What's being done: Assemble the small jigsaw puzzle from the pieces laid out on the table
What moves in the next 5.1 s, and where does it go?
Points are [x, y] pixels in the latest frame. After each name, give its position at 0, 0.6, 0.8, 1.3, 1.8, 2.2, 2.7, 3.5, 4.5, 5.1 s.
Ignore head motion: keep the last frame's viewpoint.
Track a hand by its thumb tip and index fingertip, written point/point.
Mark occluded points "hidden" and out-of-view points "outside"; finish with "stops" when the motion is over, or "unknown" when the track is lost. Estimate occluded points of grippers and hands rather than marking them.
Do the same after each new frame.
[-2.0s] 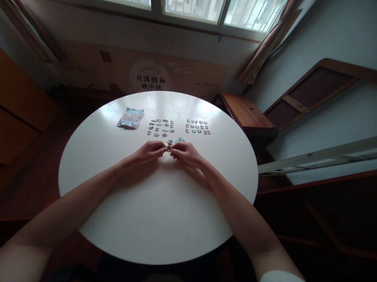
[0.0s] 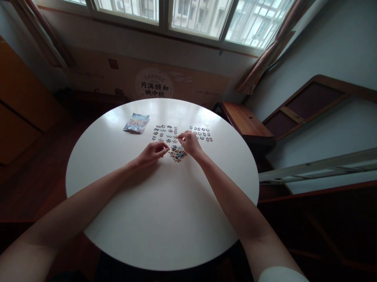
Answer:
teal jigsaw piece: hidden hidden [185, 148] [174, 152] stops
left hand: [169, 150]/[169, 151] [171, 153]/[170, 156] [171, 153]/[170, 156] [170, 154]/[169, 156] [172, 159]/[170, 159] stops
right hand: [179, 139]/[176, 140] [187, 146]/[186, 146] [187, 147]/[186, 147] [174, 153]/[175, 152] [173, 155]/[172, 154] stops

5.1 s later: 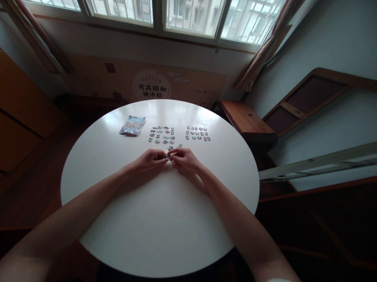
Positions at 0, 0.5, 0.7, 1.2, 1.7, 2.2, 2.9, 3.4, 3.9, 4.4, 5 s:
teal jigsaw piece: [168, 156] [169, 156] [168, 156] [168, 156] [169, 156] [168, 156] [168, 156] [169, 156] [168, 156] [168, 154] [152, 143]
left hand: [168, 160]/[165, 163] [168, 160]/[165, 163] [169, 161]/[165, 163] [169, 161]/[165, 163] [169, 161]/[165, 163] [168, 160]/[165, 163] [169, 160]/[165, 163] [169, 160]/[165, 164] [168, 161]/[164, 163] [168, 159]/[170, 155] [153, 145]/[153, 142]
right hand: [170, 158]/[167, 155] [170, 158]/[167, 155] [170, 157]/[167, 155] [170, 158]/[167, 155] [170, 158]/[167, 155] [170, 158]/[167, 155] [170, 158]/[167, 156] [170, 158]/[167, 155] [170, 158]/[168, 154] [170, 156]/[169, 147] [170, 154]/[169, 151]

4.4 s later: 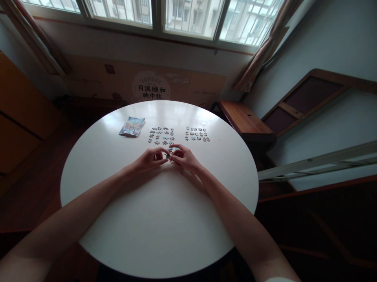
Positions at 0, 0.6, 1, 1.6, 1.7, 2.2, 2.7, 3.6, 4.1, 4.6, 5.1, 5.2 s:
teal jigsaw piece: [168, 155] [151, 144] [148, 146] stops
reddish-brown jigsaw piece: hidden hidden hidden hidden hidden [180, 154] [181, 155] [170, 155] stops
left hand: [168, 160]/[169, 156] [152, 146]/[152, 143] [147, 148]/[148, 144] [160, 152]/[158, 153] [165, 158]/[160, 160] [166, 160]/[159, 164] [165, 160]/[160, 163] [166, 158]/[166, 155] [168, 159]/[165, 162] stops
right hand: [169, 157]/[168, 148] [170, 155]/[168, 152] [170, 155]/[168, 154] [185, 148]/[182, 147] [186, 149]/[182, 147] [181, 154]/[180, 152] [181, 156]/[181, 155] [171, 154]/[171, 158] [171, 158]/[170, 155] [170, 159]/[171, 156] [169, 159]/[170, 156] [169, 158]/[169, 153]

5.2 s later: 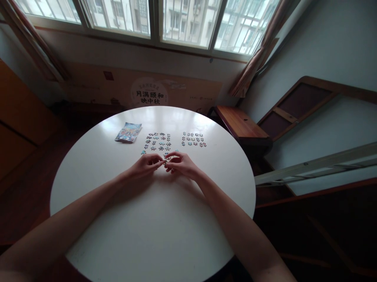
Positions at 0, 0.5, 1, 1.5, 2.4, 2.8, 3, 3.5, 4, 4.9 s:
reddish-brown jigsaw piece: [165, 161] [163, 161] [164, 160] [151, 152] stops
blue jigsaw piece: hidden hidden hidden hidden [174, 161] [174, 161] [174, 161] [174, 162] [171, 162] [165, 160]
left hand: [164, 163]/[163, 165] [165, 162]/[162, 166] [165, 166]/[164, 161] [149, 154]/[150, 149] [160, 161]/[158, 164] [162, 167]/[160, 169] [162, 167]/[160, 169] [161, 167]/[161, 169] [162, 168]/[161, 169] [163, 163]/[159, 168]
right hand: [165, 164]/[165, 159] [164, 164]/[164, 162] [165, 163]/[165, 160] [166, 160]/[166, 159] [176, 159]/[174, 158] [174, 164]/[171, 161] [174, 164]/[173, 162] [175, 165]/[175, 162] [170, 165]/[172, 161] [165, 163]/[166, 165]

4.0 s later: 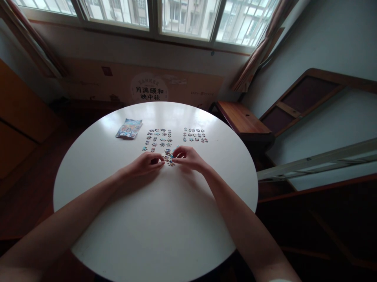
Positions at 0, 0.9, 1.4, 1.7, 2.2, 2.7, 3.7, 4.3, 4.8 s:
blue jigsaw piece: [173, 158] [167, 156] [166, 159] [166, 158] [167, 157] [167, 158] [166, 157] [166, 157] [187, 146]
right hand: [171, 161]/[173, 157] [167, 159]/[168, 161] [168, 158]/[169, 161] [168, 159]/[170, 162] [168, 158]/[169, 162] [169, 158]/[169, 161] [168, 158]/[169, 161] [166, 159]/[165, 153] [187, 146]/[188, 145]

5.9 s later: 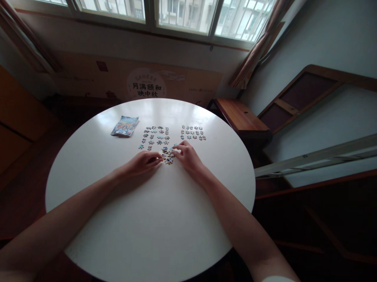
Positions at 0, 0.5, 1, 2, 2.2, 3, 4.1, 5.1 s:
pale jigsaw piece: [173, 152] [171, 151] [163, 156] stops
right hand: [173, 151]/[171, 149] [171, 151]/[170, 153] [163, 156]/[166, 162] stops

